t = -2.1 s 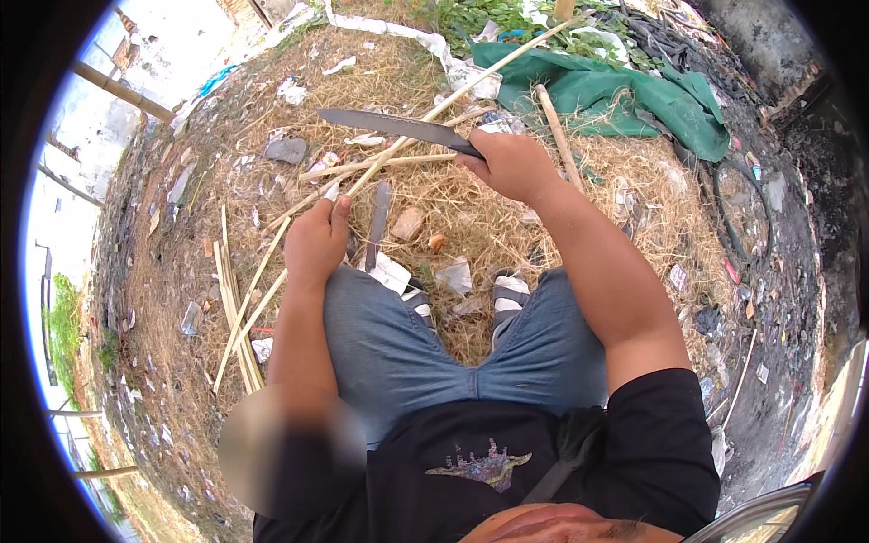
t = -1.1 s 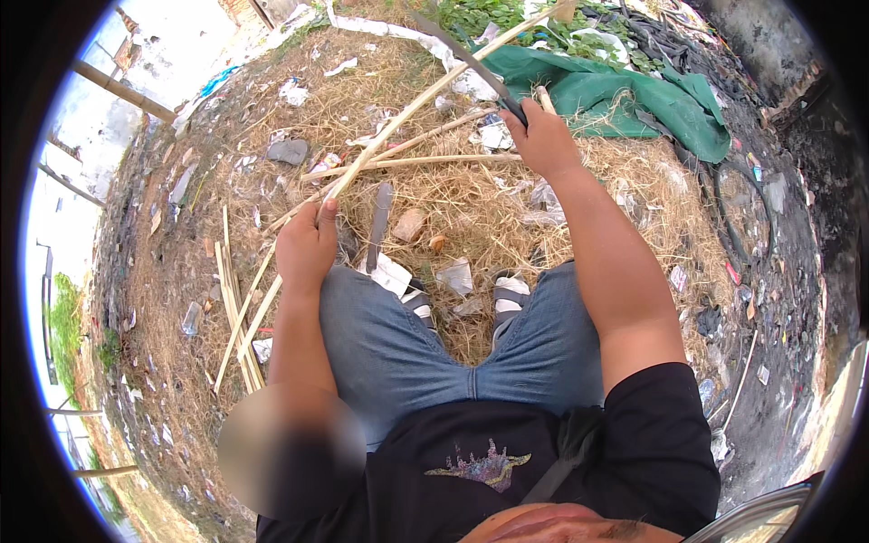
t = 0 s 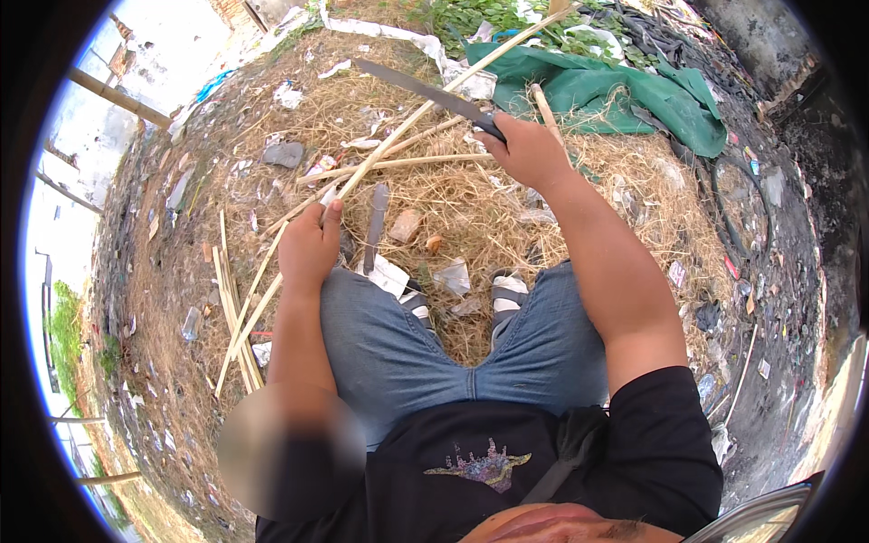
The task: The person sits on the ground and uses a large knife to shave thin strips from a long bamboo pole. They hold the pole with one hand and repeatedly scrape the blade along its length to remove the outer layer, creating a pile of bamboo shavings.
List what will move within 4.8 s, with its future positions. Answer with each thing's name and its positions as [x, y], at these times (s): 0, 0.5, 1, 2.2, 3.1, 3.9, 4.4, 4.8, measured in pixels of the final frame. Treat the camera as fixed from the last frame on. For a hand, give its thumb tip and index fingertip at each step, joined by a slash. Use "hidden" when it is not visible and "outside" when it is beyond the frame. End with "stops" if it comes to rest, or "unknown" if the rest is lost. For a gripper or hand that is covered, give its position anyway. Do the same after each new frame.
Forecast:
large knife with black handle: [434, 95] [412, 121] [408, 126] [407, 116] [523, 62] [525, 57] [464, 87] [440, 96]
long narrow bamboo strip: [386, 144] [382, 141] [381, 145] [373, 155] [378, 147] [350, 163] [342, 170] [354, 178]
left hand: [337, 203]/[322, 228] [338, 201]/[323, 226] [336, 202]/[323, 227] [337, 203]/[320, 225] [330, 203]/[311, 233] [266, 274]/[261, 303] [263, 289]/[256, 318] [274, 289]/[266, 318]
right hand: [482, 136]/[503, 136] [468, 151]/[489, 144] [472, 146]/[493, 139] [472, 139]/[494, 137] [524, 110]/[540, 121] [524, 114]/[538, 122] [506, 132]/[518, 135] [489, 141]/[505, 143]

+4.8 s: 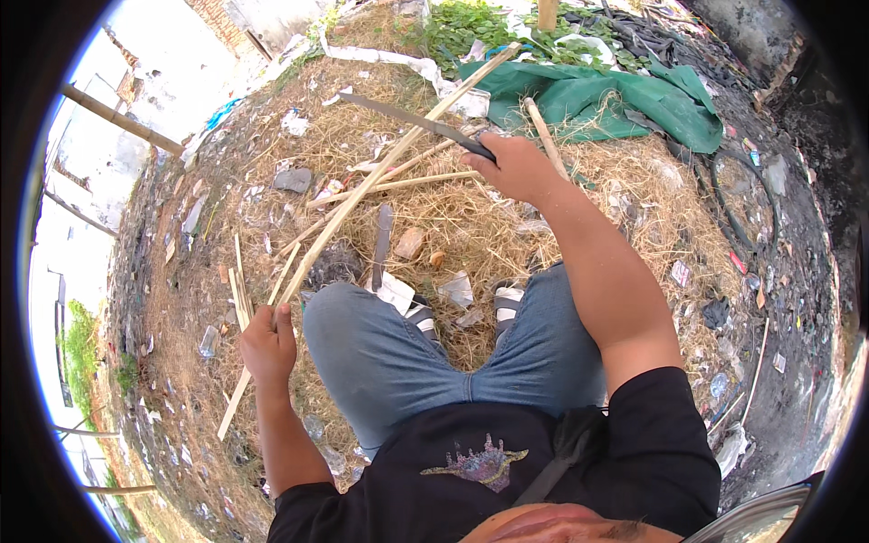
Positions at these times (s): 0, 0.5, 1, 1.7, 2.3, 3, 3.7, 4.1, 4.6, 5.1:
large knife with black handle: [421, 121] [378, 162] [425, 107] [412, 131] [372, 179] [434, 98] [381, 153] [382, 164] [384, 153] [413, 115]
long narrow bamboo strip: [350, 201] [346, 197] [332, 194] [347, 199] [345, 203] [336, 195] [340, 200] stops
left hand: [282, 303]/[276, 330] [282, 293]/[278, 319] [276, 299]/[272, 325] [284, 305]/[282, 332] [284, 305]/[281, 330] [269, 306]/[268, 329] [282, 299]/[269, 312] [284, 295]/[276, 313] stops
right hand: [468, 158]/[486, 159] [452, 168]/[473, 163] [470, 152]/[491, 151] [461, 164]/[480, 159] [436, 191]/[461, 179] [466, 152]/[487, 149] [445, 176]/[467, 166] [447, 181]/[467, 172] [444, 178]/[462, 173] [455, 162]/[478, 161]

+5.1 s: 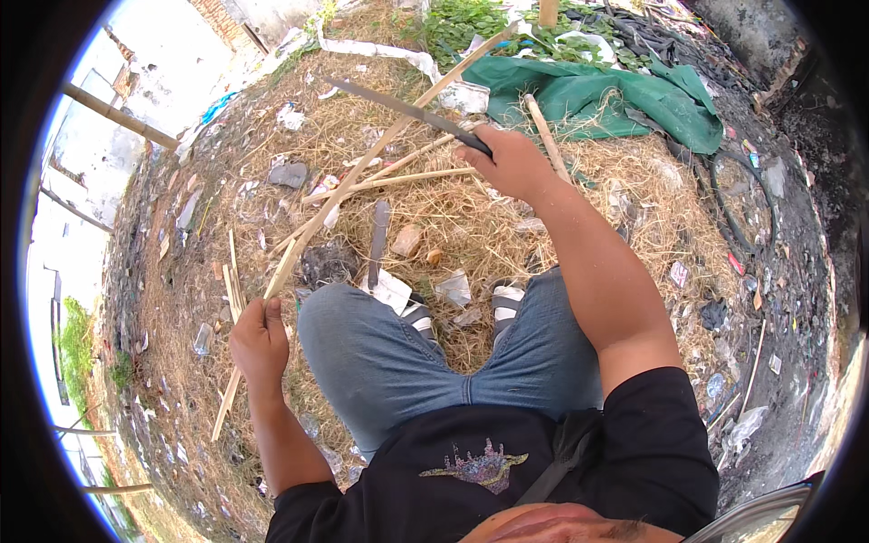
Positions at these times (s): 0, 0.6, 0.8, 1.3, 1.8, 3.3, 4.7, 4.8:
large knife with black handle: [413, 110] [448, 92] [365, 180] [372, 159] [442, 87] [482, 65] [475, 59] [474, 60]
long narrow bamboo strip: [339, 193] [345, 198] [345, 206] [348, 200] [344, 188] [345, 172] [407, 86] [408, 85]
left hand: [274, 298]/[270, 321] [275, 301]/[270, 327] [286, 298]/[280, 324] [287, 296]/[281, 324] [279, 299]/[273, 327] [250, 320]/[249, 343] [272, 242]/[266, 234] [280, 217]/[274, 237]
right hand: [456, 159]/[478, 159] [477, 141]/[494, 146] [435, 186]/[458, 176] [441, 178]/[461, 173] [471, 141]/[489, 146] [510, 114]/[526, 125] stops

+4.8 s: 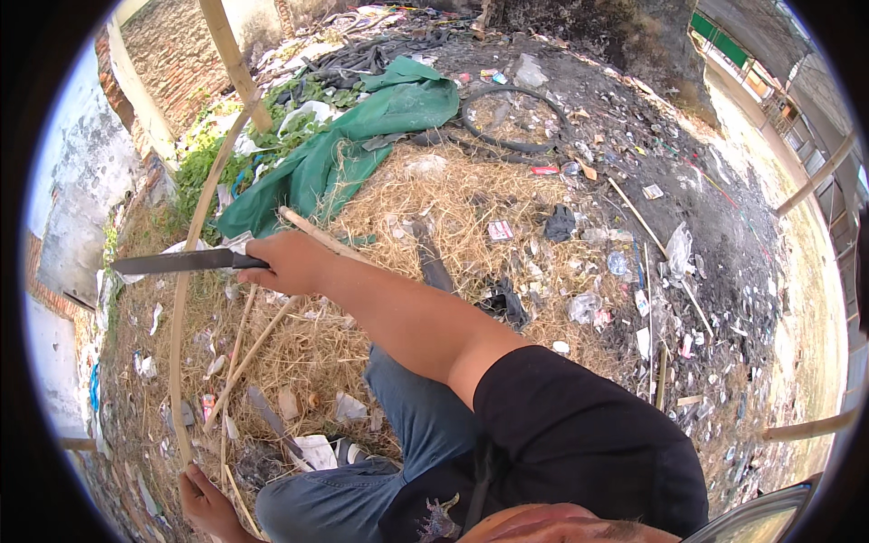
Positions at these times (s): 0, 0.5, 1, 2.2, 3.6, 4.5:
large knife with black handle: [190, 259] [212, 271] [206, 373] [210, 321] [209, 333] [214, 297]
long narrow bamboo strip: [179, 301] [214, 335] [220, 344] [224, 351] [220, 354] [220, 342]
left hand: [187, 468]/[199, 483] [215, 440]/[218, 459] [221, 437]/[223, 452] [229, 426]/[227, 444] [217, 426]/[227, 447] [219, 428]/[231, 448]
right hand: [244, 281]/[263, 267] [254, 297]/[271, 280] [252, 335]/[251, 324] [259, 313]/[260, 304] [257, 321]/[261, 310] [260, 287]/[270, 276]

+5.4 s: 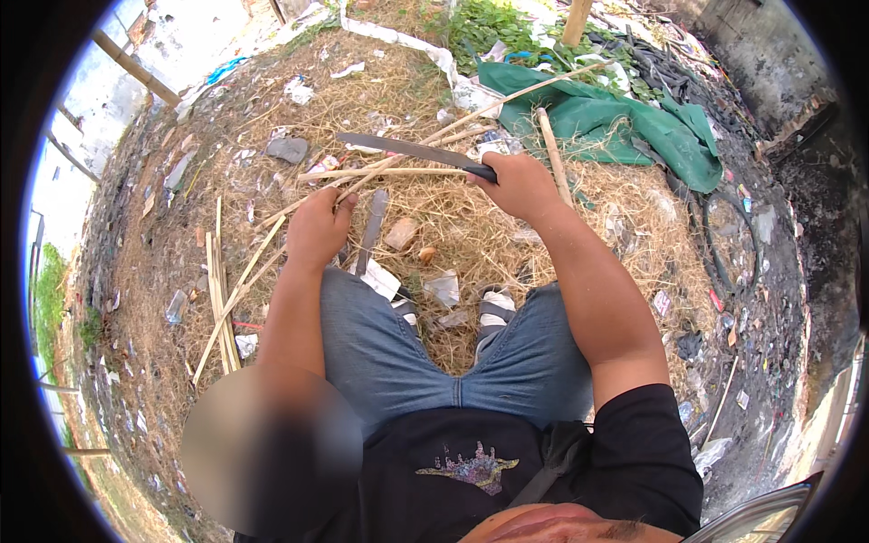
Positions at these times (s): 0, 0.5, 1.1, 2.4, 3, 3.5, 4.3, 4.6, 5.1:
large knife with black handle: [418, 151] [471, 104] [446, 106] [631, 104] [632, 117] [602, 123] [571, 133] [561, 130] [555, 131]
long narrow bamboo strip: [396, 157] [403, 150] [390, 137] [321, 123] [380, 135] stops
left hand: [352, 195]/[338, 201] [353, 191]/[338, 207] [340, 186]/[334, 205] [265, 157]/[243, 141] [302, 418]/[291, 422] [275, 426]/[267, 433] [268, 412]/[261, 416] [267, 411]/[258, 412] [271, 412]/[267, 413]
right hand: [472, 179]/[488, 174] [504, 153]/[517, 154] [511, 150]/[516, 143] [608, 150]/[615, 169] [613, 145]/[622, 165] [615, 165]/[628, 180] [587, 172]/[600, 179] [581, 172]/[595, 179] [577, 173]/[590, 177]

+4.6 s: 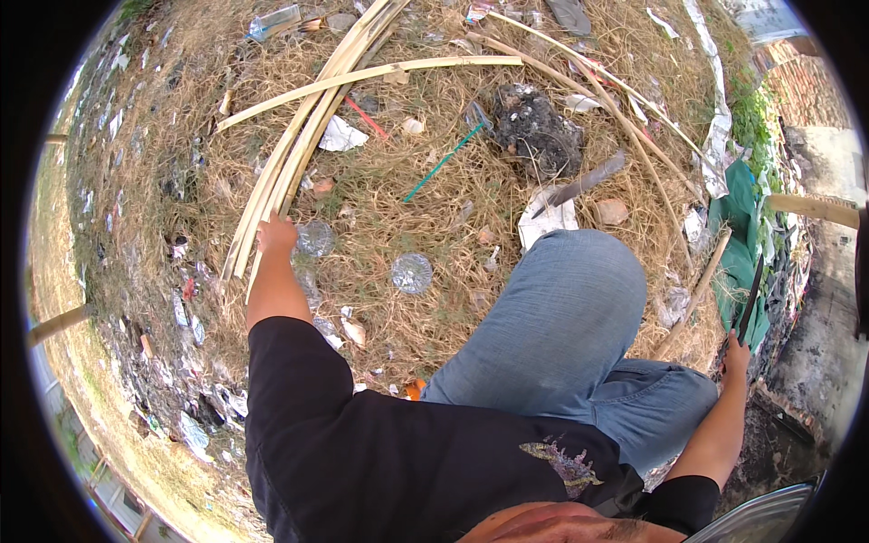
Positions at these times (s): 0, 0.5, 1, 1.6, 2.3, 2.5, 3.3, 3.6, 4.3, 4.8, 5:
large knife with black handle: [751, 299] [748, 293] [743, 285] [732, 286] [771, 304] [761, 293] [787, 266] [771, 234] [776, 251] [775, 257] [785, 316]
long wide bamboo strip: [307, 141] [321, 147] [331, 127] [187, 204] [529, 103] [609, 154] [718, 182] [720, 188] [724, 185] [717, 202] [726, 197]
left hand: [287, 219]/[271, 211] [292, 225]/[283, 220] [292, 245]/[277, 237] [121, 319]/[103, 325] [273, 367]/[202, 375] [532, 297]/[489, 280] [731, 217]/[720, 200] [728, 216]/[717, 201] [728, 215]/[723, 201] [728, 229]/[725, 215] [727, 224]/[720, 210]
right hand: [732, 330]/[730, 340] [730, 327]/[730, 335] [728, 320]/[728, 328] [715, 316]/[715, 327] [748, 331]/[742, 326] [739, 338]/[734, 337] [761, 297]/[756, 307] [760, 295]/[762, 301] [758, 299]/[754, 307] [761, 307]/[759, 310] [767, 326]/[761, 326]

